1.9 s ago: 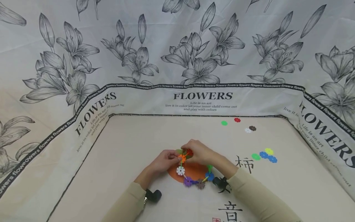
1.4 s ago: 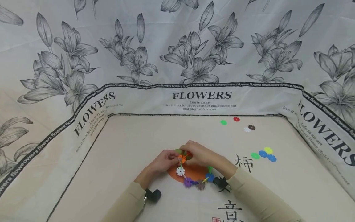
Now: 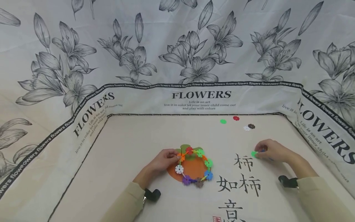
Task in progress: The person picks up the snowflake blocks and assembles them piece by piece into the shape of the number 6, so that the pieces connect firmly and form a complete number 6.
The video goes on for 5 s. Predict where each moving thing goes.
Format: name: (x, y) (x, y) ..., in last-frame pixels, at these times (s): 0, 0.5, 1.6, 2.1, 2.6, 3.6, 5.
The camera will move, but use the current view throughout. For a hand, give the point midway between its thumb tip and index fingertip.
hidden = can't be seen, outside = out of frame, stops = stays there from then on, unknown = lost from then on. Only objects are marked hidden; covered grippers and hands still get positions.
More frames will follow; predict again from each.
green snowflake block: (255, 154) (254, 154) (202, 142) (184, 144) (183, 146) stops
right hand: (259, 153) (258, 154) (207, 141) (189, 141) (188, 143) (186, 144) (258, 136)

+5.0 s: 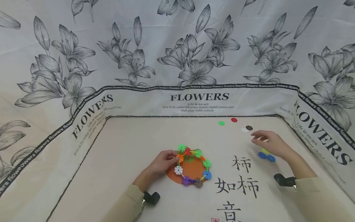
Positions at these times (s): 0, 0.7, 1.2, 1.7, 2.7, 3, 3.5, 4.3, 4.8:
yellow snowflake block: (265, 151) (265, 149) (259, 145) (234, 136) (191, 140) (185, 141) (183, 142) (182, 143) hidden
right hand: (255, 138) (273, 149) (265, 145) (239, 134) (196, 139) (191, 140) (189, 141) (187, 141) (186, 143)

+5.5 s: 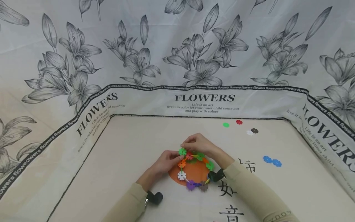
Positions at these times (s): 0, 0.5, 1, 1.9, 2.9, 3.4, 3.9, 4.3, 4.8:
blue snowflake block: (276, 163) (276, 163) (276, 163) (276, 163) (253, 148) (206, 141) (191, 137) (187, 139) (187, 140)
left hand: (190, 156) (190, 156) (190, 157) (189, 153) (191, 150) stops
right hand: (188, 146) (186, 146) (192, 142) (273, 153) (255, 150) (211, 139) (197, 135) (194, 136) (193, 137)

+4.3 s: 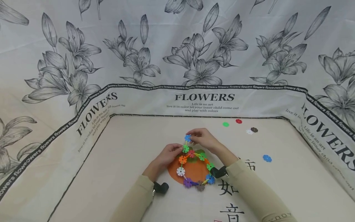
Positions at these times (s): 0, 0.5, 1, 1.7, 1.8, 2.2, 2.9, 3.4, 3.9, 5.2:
blue snowflake block: (267, 158) (267, 158) (267, 158) (267, 158) (267, 158) (267, 158) (267, 158) (266, 159) (261, 156) (191, 139)
right hand: (194, 136) (193, 137) (192, 138) (204, 153) (206, 157) (210, 153) (260, 148) (272, 157) (264, 157) (197, 137)

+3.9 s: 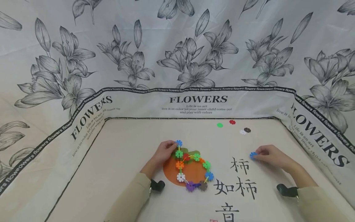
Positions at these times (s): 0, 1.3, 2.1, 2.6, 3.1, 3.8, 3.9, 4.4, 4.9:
blue snowflake block: (254, 155) (186, 141) (182, 142) stops
right hand: (257, 156) (192, 139) (187, 140) (188, 139) (188, 140) (188, 141) (189, 140) (220, 125) (225, 125)

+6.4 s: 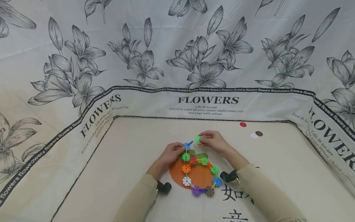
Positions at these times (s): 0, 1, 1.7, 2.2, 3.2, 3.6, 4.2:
white snowflake block: (254, 136) (254, 136) (254, 136) (254, 136) (255, 136) (255, 138) (225, 140)
right hand: (205, 137) (201, 139) (204, 139) (235, 137) (261, 136) (259, 137) (231, 138)

